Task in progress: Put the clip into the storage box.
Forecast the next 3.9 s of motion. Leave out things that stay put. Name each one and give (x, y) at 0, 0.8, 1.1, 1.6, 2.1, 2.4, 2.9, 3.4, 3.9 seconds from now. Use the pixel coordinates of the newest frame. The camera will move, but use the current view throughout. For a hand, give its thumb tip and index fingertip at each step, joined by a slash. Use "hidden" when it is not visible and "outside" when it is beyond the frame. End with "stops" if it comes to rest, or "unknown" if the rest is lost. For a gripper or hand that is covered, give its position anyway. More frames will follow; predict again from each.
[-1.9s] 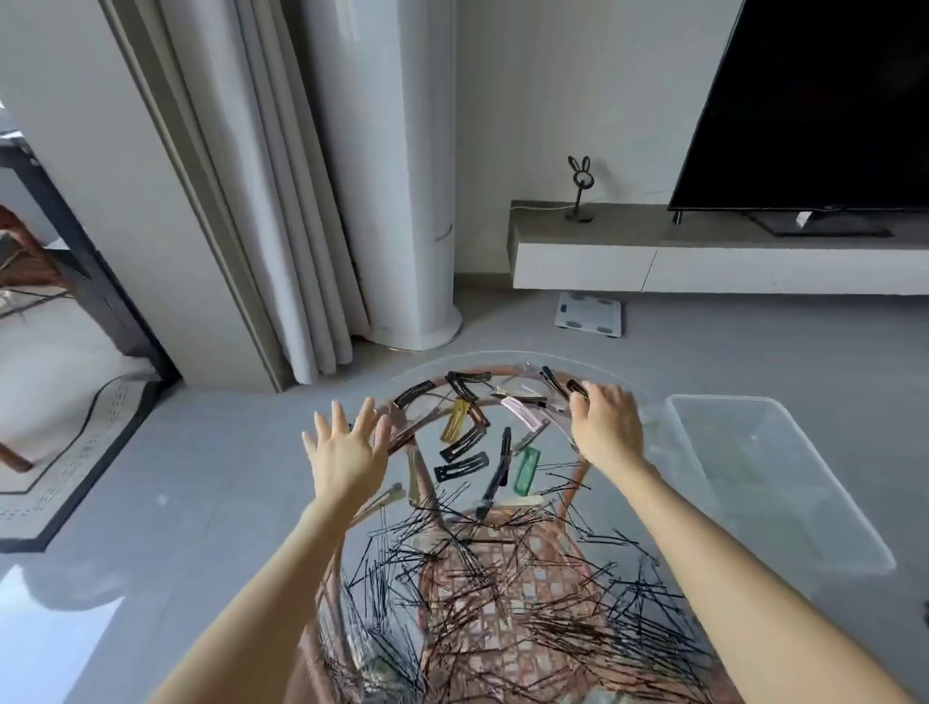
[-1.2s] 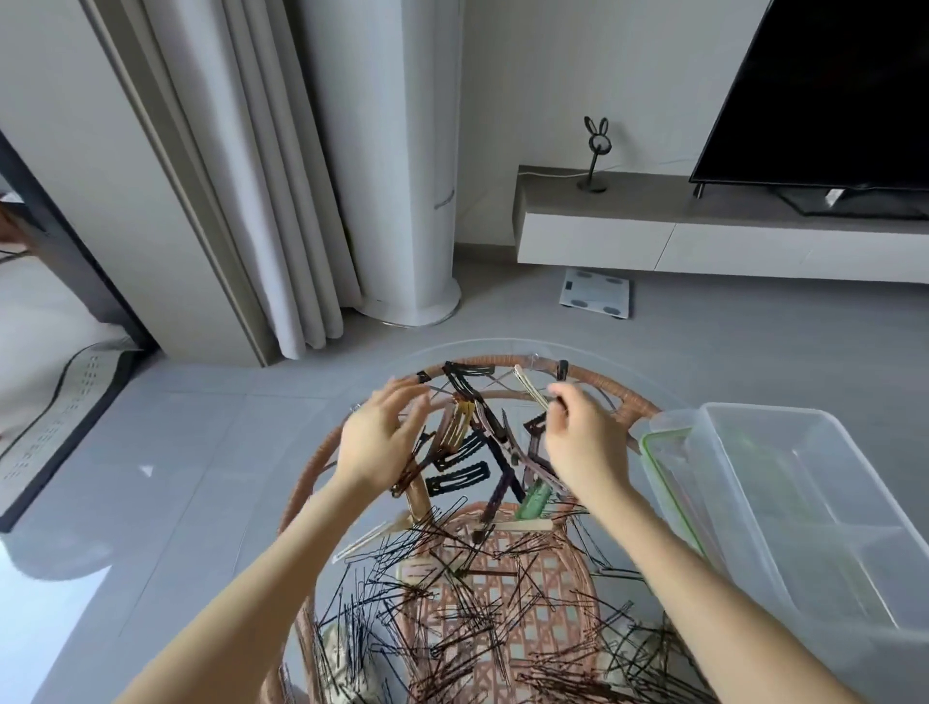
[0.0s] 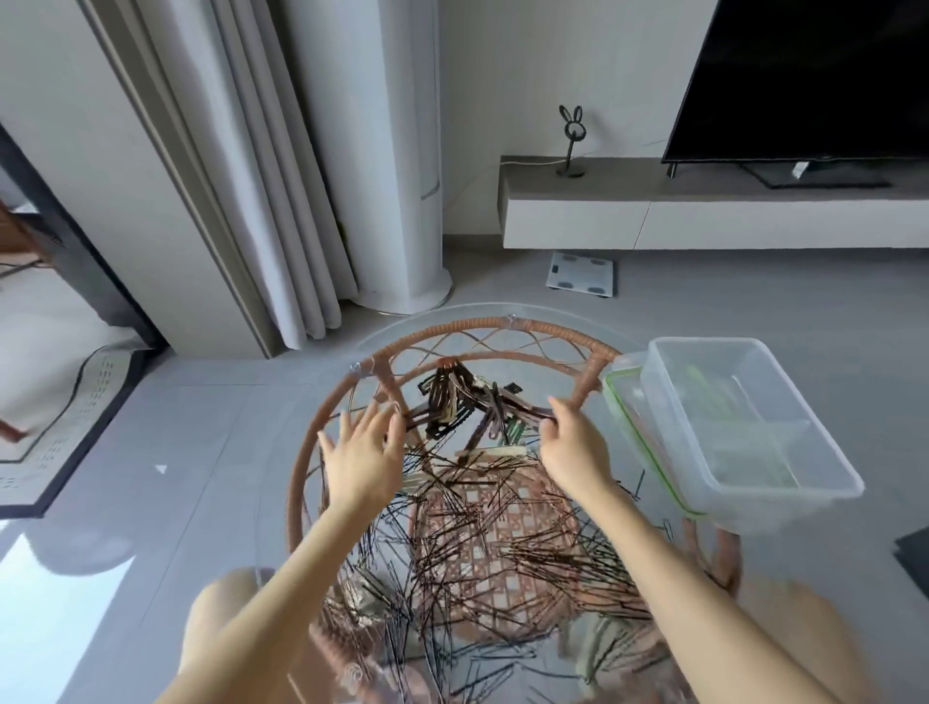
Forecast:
clear plastic storage box: (745, 428) (745, 428) (745, 428) (745, 428) (745, 428) (745, 428) (745, 428) (743, 423) (709, 448)
pile of black hairpins: (486, 552) (486, 552) (497, 553) (514, 560) (509, 559) (494, 534) (486, 530) (473, 543) (478, 530)
left hand: (399, 415)/(394, 400) (396, 501)/(370, 459) (451, 503)/(424, 469) (487, 533)/(468, 481) outside/(550, 609) outside/(567, 652) (528, 571)/(496, 490) (549, 533)/(527, 485) (605, 552)/(601, 508)
right hand: (548, 420)/(550, 392) (643, 566)/(638, 520) (565, 560)/(564, 513) (606, 515)/(607, 484) (706, 586)/(700, 550) (601, 591)/(606, 542) (535, 545)/(524, 508) (700, 457)/(717, 443) (674, 506)/(695, 530)

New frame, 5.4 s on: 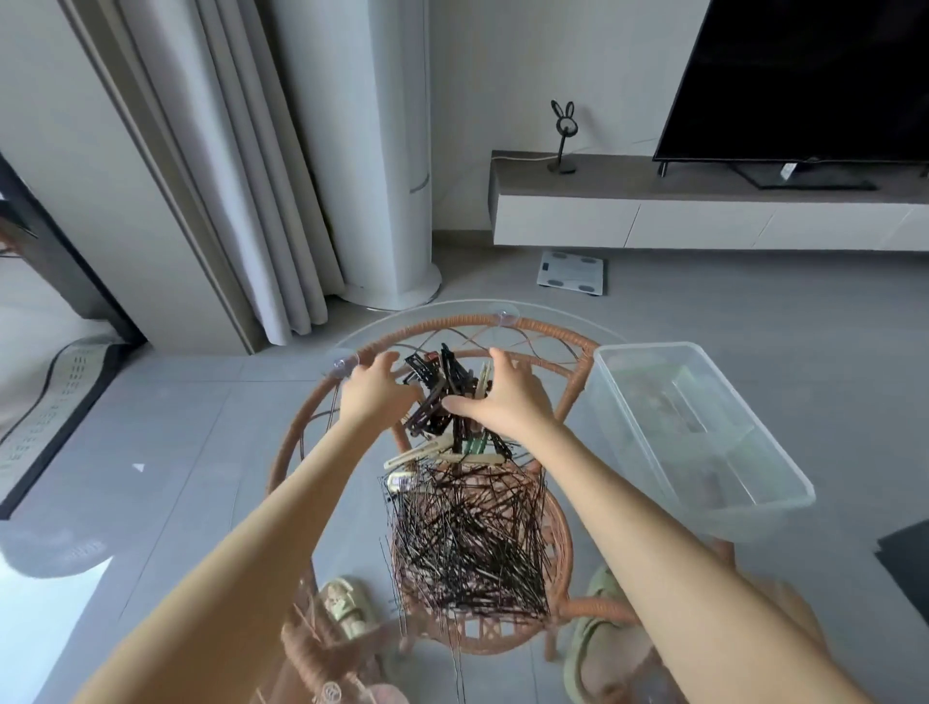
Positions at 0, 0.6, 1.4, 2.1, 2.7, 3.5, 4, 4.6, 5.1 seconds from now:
pink and dark hair clips: hidden hidden hidden hidden (455, 371) (526, 317) (656, 405) hidden hidden
bunch of brown hair clips: hidden hidden hidden hidden (425, 405) (426, 366) (537, 323) (660, 404) hidden
bunch of black hair clips: hidden (483, 354) (667, 390) (656, 417) (656, 417) hidden hidden hidden hidden
bunch of dark hair clips: hidden (428, 366) (529, 327) hidden hidden hidden hidden hidden hidden
left hand: (410, 392)/(399, 354) (430, 381)/(436, 356) (532, 332)/(544, 317) (562, 339)/(573, 328) (433, 418)/(415, 388) (419, 381)/(420, 376) (541, 325)/(540, 319) (655, 384)/(650, 385) (464, 361)/(473, 342)
right hand: (440, 400)/(489, 347) (484, 383)/(493, 376) (655, 386)/(661, 392) (662, 355)/(645, 358) (427, 382)/(467, 374) (531, 326)/(526, 308) (668, 391)/(666, 371) (731, 381)/(692, 373) (554, 383)/(556, 358)

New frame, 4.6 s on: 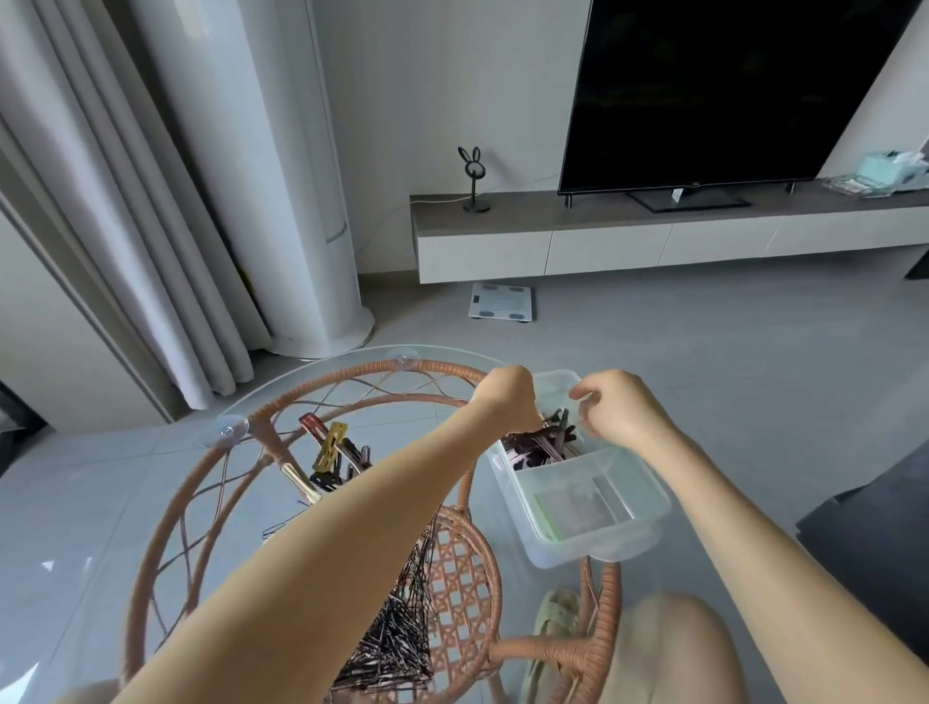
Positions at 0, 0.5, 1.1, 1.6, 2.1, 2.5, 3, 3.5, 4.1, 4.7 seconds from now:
mauve hair clips: hidden hidden (361, 487) (385, 442) (531, 367) (538, 436) hidden hidden hidden hidden
pale yellow hair clip: hidden (302, 483) (306, 480) (310, 478) (386, 407) (544, 395) (533, 403) (524, 410) stops
beige slotted hair clip: (302, 518) (302, 518) (302, 518) (302, 518) (302, 518) (302, 518) (302, 518) (289, 520) (273, 522) (340, 427)
black snap hair clips: hidden hidden hidden hidden (335, 473) (335, 473) (335, 473) (335, 473) (316, 468) (402, 413)
left hand: (534, 414)/(530, 415) (346, 415)/(358, 393) (315, 493)/(313, 467) (286, 472)/(288, 475) (358, 413)/(358, 415) (513, 399)/(520, 398) (345, 412)/(359, 404) (335, 503)/(314, 495) (313, 493)/(316, 484) (344, 415)/(334, 407)
right hand: (600, 403)/(570, 398) (425, 429)/(431, 402) (352, 466)/(361, 455) (374, 414)/(391, 422) (531, 338)/(539, 349) (539, 407)/(546, 415) (440, 408)/(437, 399) (323, 458)/(350, 403) (330, 469)/(342, 472) (407, 372)/(416, 372)

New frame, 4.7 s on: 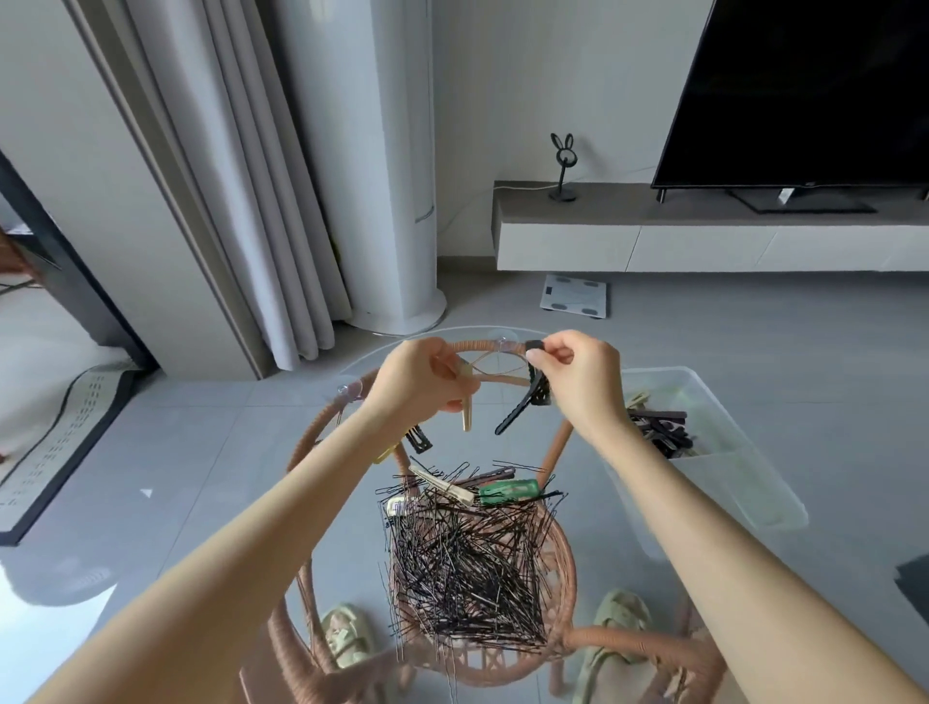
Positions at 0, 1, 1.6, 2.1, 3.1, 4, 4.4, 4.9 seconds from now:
green hair clip: (508, 492) (508, 492) (508, 475) (611, 447) (686, 496) hidden hidden hidden
long dark hair clip: (486, 478) (486, 478) (480, 467) (578, 385) (616, 534) (546, 502) (514, 488) (470, 488)
beige slotted hair clip: (466, 396) (627, 410) (627, 410) hidden hidden hidden hidden hidden
black snap hair clips: (528, 389) (670, 442) (670, 442) hidden hidden hidden hidden hidden
black and amber hair clips: (411, 440) (403, 437) (422, 438) (499, 390) (597, 383) (635, 412) stops
left hand: (472, 384)/(463, 376) (417, 422)/(395, 413) (403, 432)/(402, 428) (485, 373)/(488, 394) (597, 368)/(593, 361) (424, 419)/(459, 408) (418, 437)/(423, 430) (427, 409)/(410, 386)
right hand: (530, 351)/(537, 352) (499, 480)/(490, 447) (487, 474)/(505, 471) (584, 416)/(582, 395) (639, 453)/(635, 442) (614, 607)/(600, 560) (516, 487)/(514, 483) (462, 488)/(480, 492)

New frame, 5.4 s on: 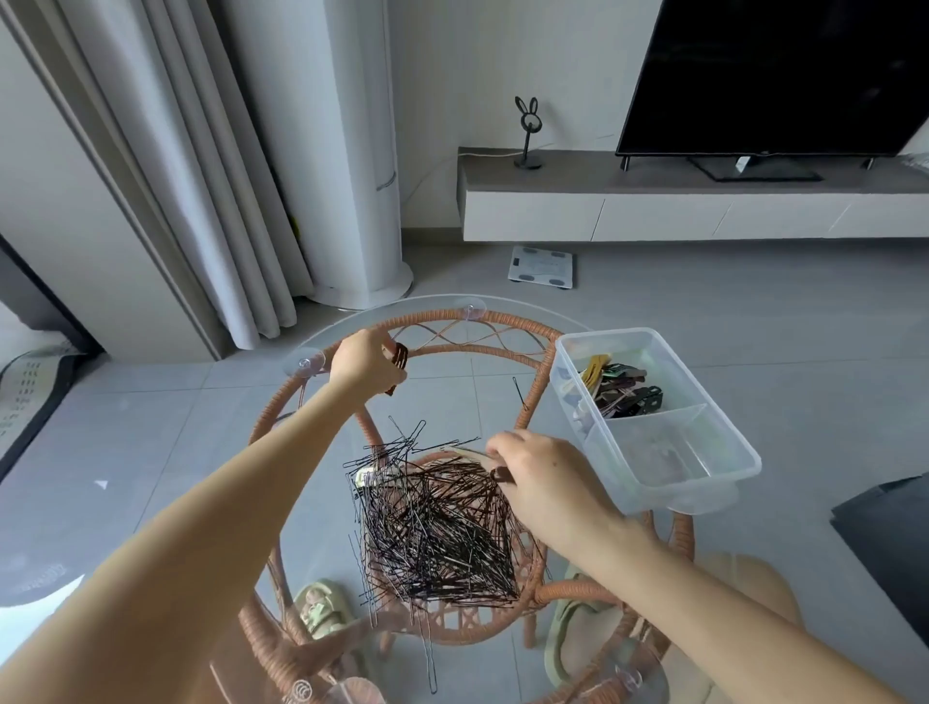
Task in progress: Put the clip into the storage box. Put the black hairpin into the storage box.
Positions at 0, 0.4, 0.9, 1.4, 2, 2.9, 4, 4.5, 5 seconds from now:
clear plastic storage box: (652, 415) (652, 415) (652, 415) (652, 415) (652, 415) (652, 415) (652, 415) (600, 398) (496, 382)
pile of black hairpins: (433, 530) (433, 530) (433, 530) (433, 530) (433, 530) (433, 530) (453, 559) (450, 557) (452, 570)
long dark hair clip: (501, 473) (680, 356) hidden hidden hidden hidden hidden hidden hidden
red-brown hair clip: (398, 363) (615, 353) hidden hidden hidden hidden hidden hidden hidden
white oval hair clip: (367, 476) (367, 476) (367, 476) (392, 468) (425, 458) hidden (504, 364) stops
left hand: (399, 375)/(397, 353) (609, 349)/(611, 337) (401, 408)/(413, 407) (372, 480)/(374, 453) (411, 450)/(408, 445) (383, 408)/(380, 393) (420, 464)/(441, 465) (419, 471)/(442, 476) (409, 512)/(414, 472)
right hand: (499, 462)/(486, 452) (654, 350)/(683, 383) (491, 392)/(479, 396) (395, 487)/(394, 447) (423, 467)/(424, 449) (579, 347)/(584, 329) (528, 480)/(516, 447) (566, 459)/(584, 476) (464, 499)/(471, 444)

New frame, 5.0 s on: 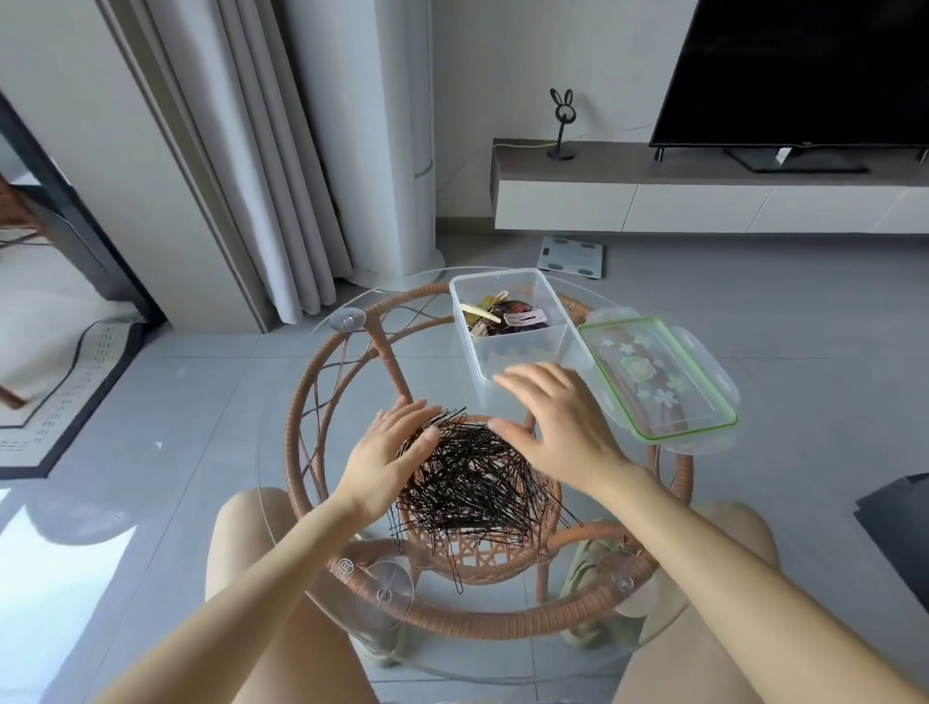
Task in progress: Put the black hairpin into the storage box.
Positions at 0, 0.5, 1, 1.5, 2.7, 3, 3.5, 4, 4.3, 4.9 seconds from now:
pile of black hairpins: (473, 482) (468, 461) (469, 462) (468, 460) (468, 465) (468, 465) (468, 465) (468, 465) (466, 472) (474, 493)
small bunch of black hairpins: hidden hidden hidden (508, 483) (511, 370) stops
small bunch of black hairpins: hidden hidden hidden (431, 478) (423, 394) (485, 346) (499, 358) (510, 367) stops
left hand: (440, 424)/(444, 402) (477, 494)/(460, 424) (451, 485)/(393, 471) (433, 474)/(417, 477) (419, 382)/(414, 382) (482, 317)/(482, 318) (516, 351)/(533, 360) (444, 338)/(458, 331) (462, 409)/(463, 389) (466, 472)/(428, 421)
right hand: (486, 418)/(494, 379) (476, 497)/(493, 423) (490, 510)/(539, 473) (507, 486)/(512, 457) (521, 340)/(514, 332) (594, 346)/(588, 360) (597, 393)/(591, 399) (518, 457)/(527, 415) (475, 458)/(483, 413) (493, 549)/(516, 439)

